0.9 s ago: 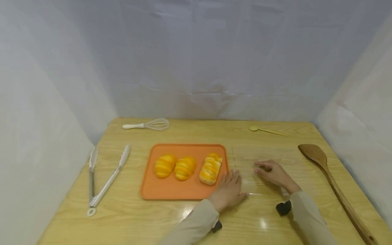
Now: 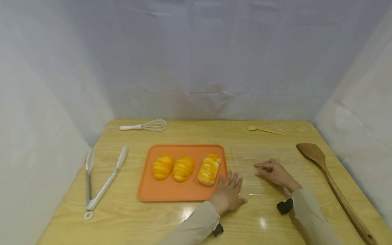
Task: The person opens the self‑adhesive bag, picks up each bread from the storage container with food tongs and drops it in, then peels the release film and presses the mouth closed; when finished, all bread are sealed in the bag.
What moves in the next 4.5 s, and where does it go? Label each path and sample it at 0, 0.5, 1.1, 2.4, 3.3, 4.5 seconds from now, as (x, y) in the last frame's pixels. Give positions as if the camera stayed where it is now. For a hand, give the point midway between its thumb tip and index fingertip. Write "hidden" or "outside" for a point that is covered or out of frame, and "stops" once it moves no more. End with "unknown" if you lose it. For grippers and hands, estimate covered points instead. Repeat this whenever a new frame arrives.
right hand: (248, 167) (250, 167) (251, 165) (252, 167) (256, 163) (265, 158)

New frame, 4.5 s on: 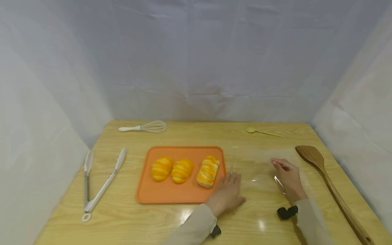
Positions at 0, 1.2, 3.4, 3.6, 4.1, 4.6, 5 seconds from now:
white-tipped metal tongs: (99, 184) (99, 184) (97, 175) (103, 169) (127, 180) (135, 188) (136, 187)
left hand: (236, 184) (94, 193) (92, 176) (97, 174) (118, 183) (127, 192) (129, 192)

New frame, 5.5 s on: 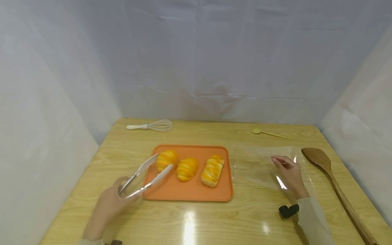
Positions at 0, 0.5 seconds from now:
white-tipped metal tongs: (141, 181) (159, 172)
round striped croissant: (167, 161) (189, 154)
left hand: (134, 184) (151, 174)

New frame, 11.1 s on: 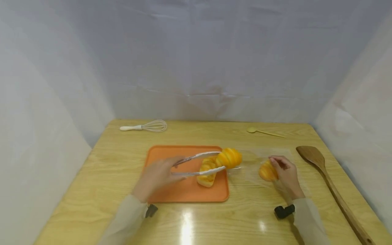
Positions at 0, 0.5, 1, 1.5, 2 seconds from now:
white-tipped metal tongs: (195, 165) (213, 159) (215, 161) (216, 156) (214, 156)
round striped croissant: (229, 159) (245, 160) (246, 163) (245, 158) (245, 159)
left hand: (182, 167) (207, 157) stops

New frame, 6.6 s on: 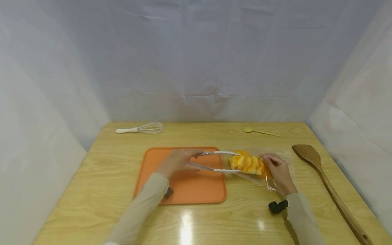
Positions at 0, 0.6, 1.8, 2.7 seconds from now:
white-tipped metal tongs: (212, 161) (213, 164) (180, 163) (105, 166)
oblong glazed bread: (247, 165) (249, 169) (244, 173) (244, 173)
left hand: (202, 158) (201, 162) (169, 163) (101, 170)

